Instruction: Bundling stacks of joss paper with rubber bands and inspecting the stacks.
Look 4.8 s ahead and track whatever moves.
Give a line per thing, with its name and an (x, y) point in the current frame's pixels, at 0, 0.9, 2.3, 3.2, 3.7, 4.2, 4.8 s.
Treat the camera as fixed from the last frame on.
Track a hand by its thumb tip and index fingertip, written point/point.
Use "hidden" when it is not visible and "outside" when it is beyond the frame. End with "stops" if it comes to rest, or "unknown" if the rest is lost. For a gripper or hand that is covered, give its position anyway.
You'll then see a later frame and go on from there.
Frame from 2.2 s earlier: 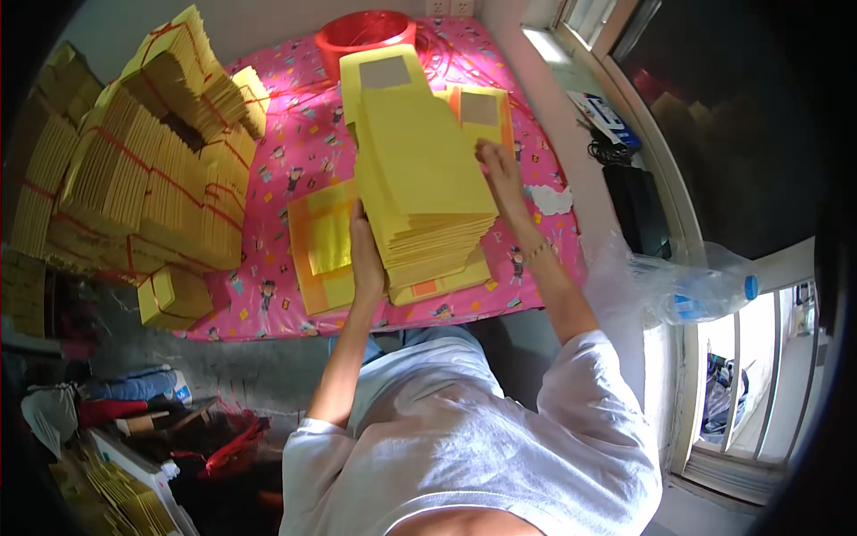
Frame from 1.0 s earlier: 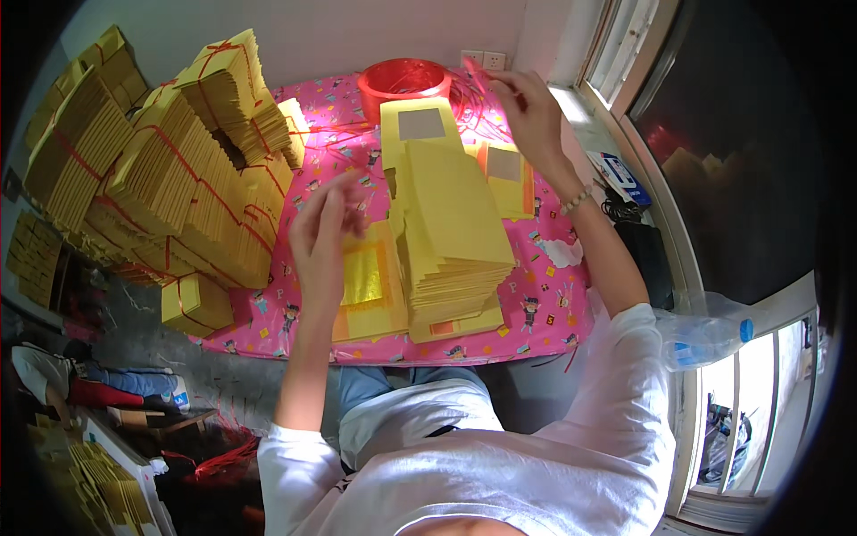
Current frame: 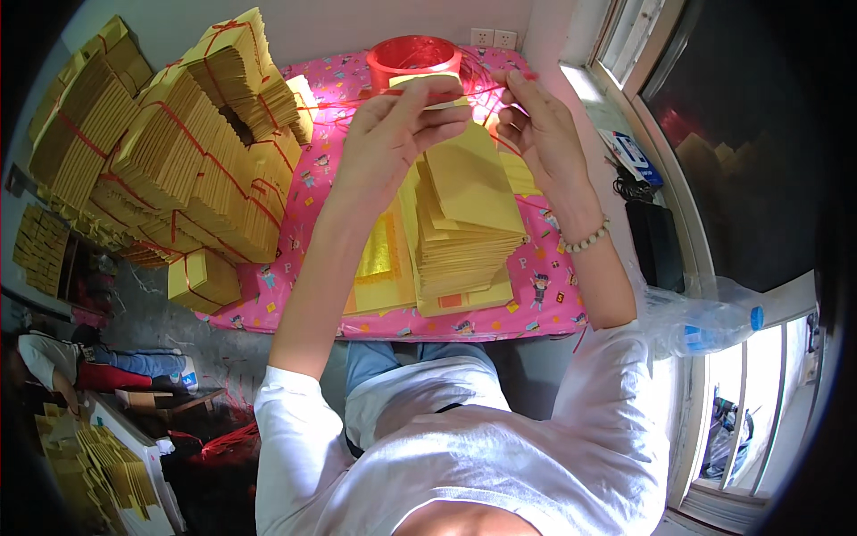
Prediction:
stack of yellow joss paper: (467, 214) (467, 214) (443, 219) (457, 219) (456, 216) (463, 215) (453, 196)
red plastic tying ribbon: (479, 94) (449, 187) (445, 186) (460, 181) (458, 178) (454, 185) (449, 259)
left hand: (417, 80)/(448, 82) (368, 207)/(384, 204) (414, 240)/(416, 250) (417, 239)/(416, 243) (412, 230)/(421, 236) (420, 234)/(433, 233) (378, 166)/(400, 161)
right hand: (515, 74)/(492, 80) (516, 184)/(502, 189) (511, 213)/(502, 211) (498, 207)/(490, 205) (497, 211)/(490, 209) (493, 197)/(486, 194) (525, 169)/(508, 161)

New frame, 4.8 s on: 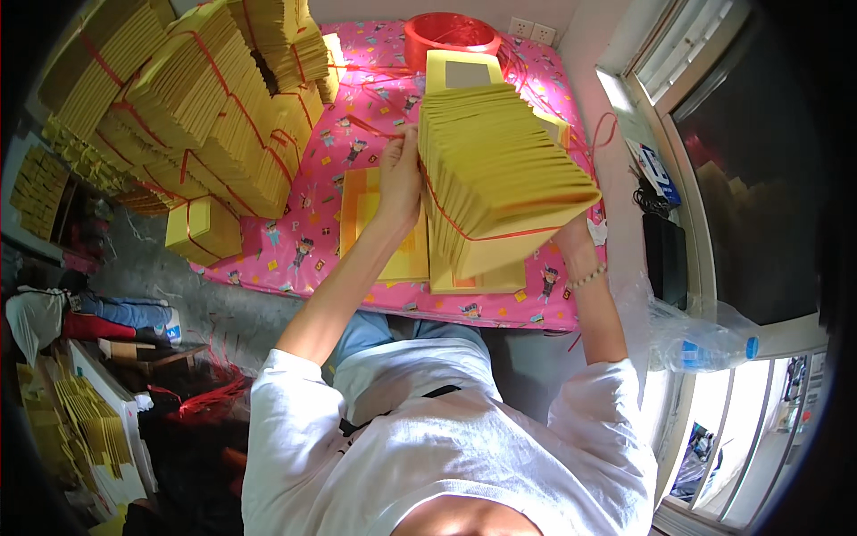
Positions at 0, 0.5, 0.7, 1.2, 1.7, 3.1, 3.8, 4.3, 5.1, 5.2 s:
stack of yellow joss paper: (498, 174) (477, 177) (479, 200) (490, 207) (472, 210) stops
red plastic tying ribbon: (471, 239) (438, 228) (446, 271) (454, 157) (478, 164) (494, 205) (486, 187) stops
left hand: (414, 132)/(437, 131) (455, 194)/(467, 181) (472, 229)/(484, 215) (469, 169)/(480, 171) (483, 173)/(492, 174) (489, 201)/(507, 179) (480, 181)/(487, 172) (472, 185)/(482, 182) (455, 191)/(456, 200) (456, 190)/(457, 199)
right hand: (560, 163)/(544, 152) (504, 146)/(492, 143) (503, 149)/(492, 154) (495, 128)/(492, 124) (490, 190)/(507, 141) (486, 254)/(490, 162) (496, 180)/(490, 155) (509, 162)/(509, 161) stops

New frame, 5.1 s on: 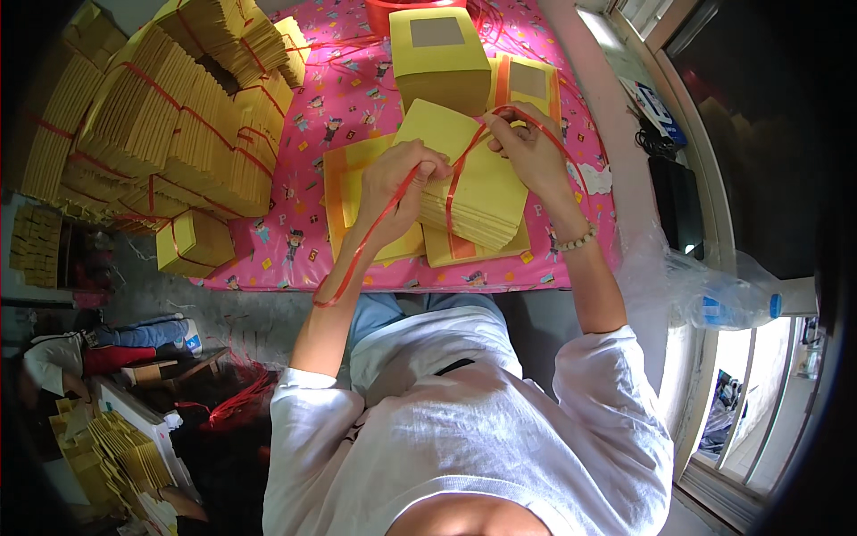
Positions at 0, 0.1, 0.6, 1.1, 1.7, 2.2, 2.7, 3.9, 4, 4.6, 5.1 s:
stack of yellow joss paper: (463, 174) (463, 174) (463, 174) (465, 177) (449, 173) (446, 173) (454, 155) (460, 194) stops
red plastic tying ribbon: (465, 153) (465, 154) (461, 153) (463, 159) (459, 154) (448, 162) (466, 146) (531, 167) (528, 164) (515, 146) (529, 188)
left hand: (434, 159)/(437, 168) (434, 158)/(438, 167) (418, 148)/(428, 161) (416, 145)/(428, 158) (359, 134)/(374, 135) (380, 153)/(388, 154) (351, 127)/(369, 112) (489, 160)/(481, 152) (496, 164)/(487, 155) (520, 155)/(517, 159) (513, 167)/(533, 156)
right hand: (491, 118)/(492, 120) (492, 117)/(493, 120) (540, 123)/(534, 127) (554, 215)/(543, 215) (524, 212)/(518, 214) (521, 204)/(515, 199) (539, 142)/(531, 133) (544, 154)/(532, 140) (543, 152)/(530, 137) (543, 155)/(546, 151) (538, 152)/(527, 157)

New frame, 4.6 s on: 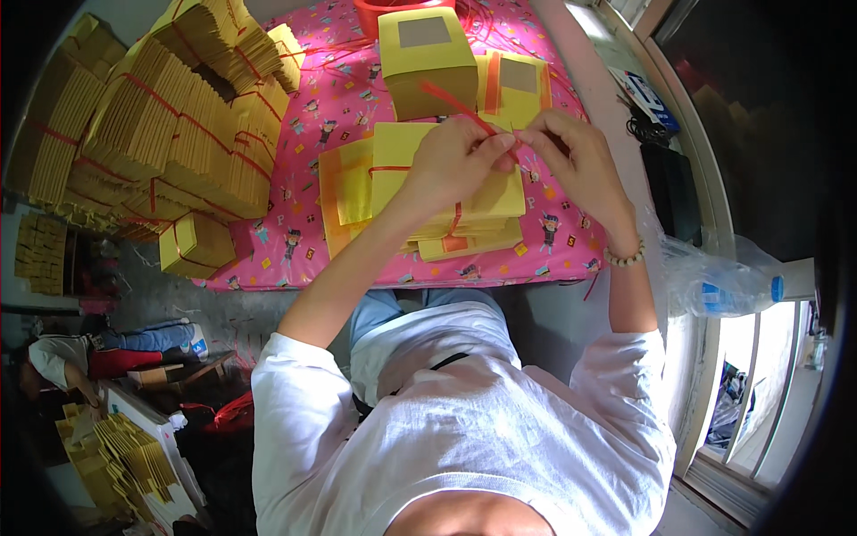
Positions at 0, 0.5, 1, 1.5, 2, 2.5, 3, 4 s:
red plastic tying ribbon: (498, 137) (515, 177) (499, 155) (509, 147) (510, 161) (513, 172) (505, 172) (511, 162)
left hand: (504, 145)/(502, 150) (497, 157)/(517, 144) (485, 154)/(498, 146) (487, 163)/(501, 153) (490, 171)/(498, 163) (492, 165)/(490, 166) (493, 153)/(490, 157) (510, 155)/(502, 158)
right hand: (526, 143)/(529, 139) (523, 142)/(512, 147) (520, 138)/(522, 129) (522, 148)/(526, 145) (535, 169)/(555, 175) (524, 176)/(536, 196) (520, 174)/(530, 197) (515, 149)/(530, 143)

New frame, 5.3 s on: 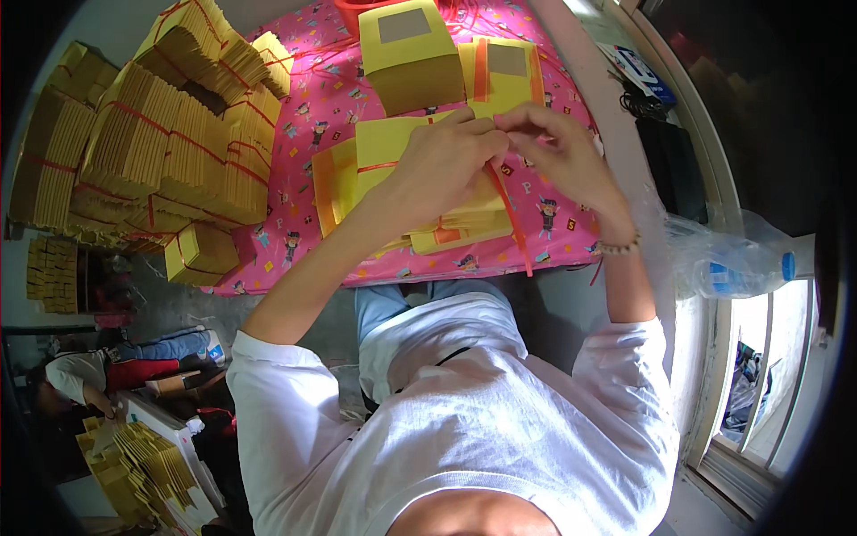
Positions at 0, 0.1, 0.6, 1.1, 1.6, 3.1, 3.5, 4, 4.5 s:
stack of yellow joss paper: (431, 181) (431, 181) (431, 181) (431, 181) (431, 181) (428, 165) (425, 165) (426, 166) (434, 169)
red plastic tying ribbon: (499, 177) (502, 164) (481, 161) (486, 149) (468, 156) (436, 159) (436, 158) (437, 158) (444, 161)
left hand: (471, 162)/(490, 159) (476, 160)/(492, 153) (474, 151)/(488, 145) (469, 161)/(473, 154) (441, 178)/(438, 156) (384, 164)/(351, 126) (370, 131)/(349, 103) (374, 127)/(376, 105) (345, 155)/(369, 135)
right hand: (524, 127)/(513, 118) (502, 139)/(489, 136) (490, 142)/(480, 140) (505, 147)/(509, 140) (507, 160)/(505, 141) (485, 112)/(463, 104) (475, 100)/(464, 84) (455, 124)/(447, 89) (502, 128)/(481, 122)

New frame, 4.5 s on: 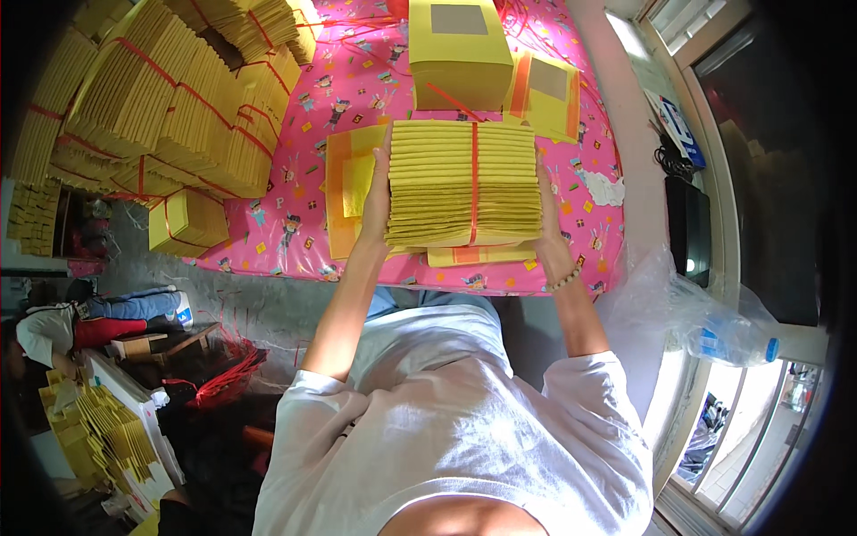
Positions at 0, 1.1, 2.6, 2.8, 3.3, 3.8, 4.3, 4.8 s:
stack of yellow joss paper: (465, 182) (466, 180) (466, 177) (465, 177) (467, 177) (466, 177) (472, 188) (468, 129)
red plastic tying ribbon: (474, 174) (475, 171) (470, 171) (474, 170) (476, 172) (473, 166) (483, 155) (483, 112)
left hand: (372, 147)/(399, 129) (374, 130)/(389, 112) (408, 179)/(386, 155) (420, 192)/(386, 160) (423, 197)/(388, 158) (418, 183)/(391, 149) (372, 145)/(418, 140) (379, 120)/(398, 112)
right hand: (540, 154)/(516, 140) (539, 126)/(515, 109) (550, 155)/(535, 127) (541, 144)/(521, 121) (538, 144)/(518, 121) (540, 141)/(513, 131) (573, 150)/(530, 128) (565, 118)/(534, 107)

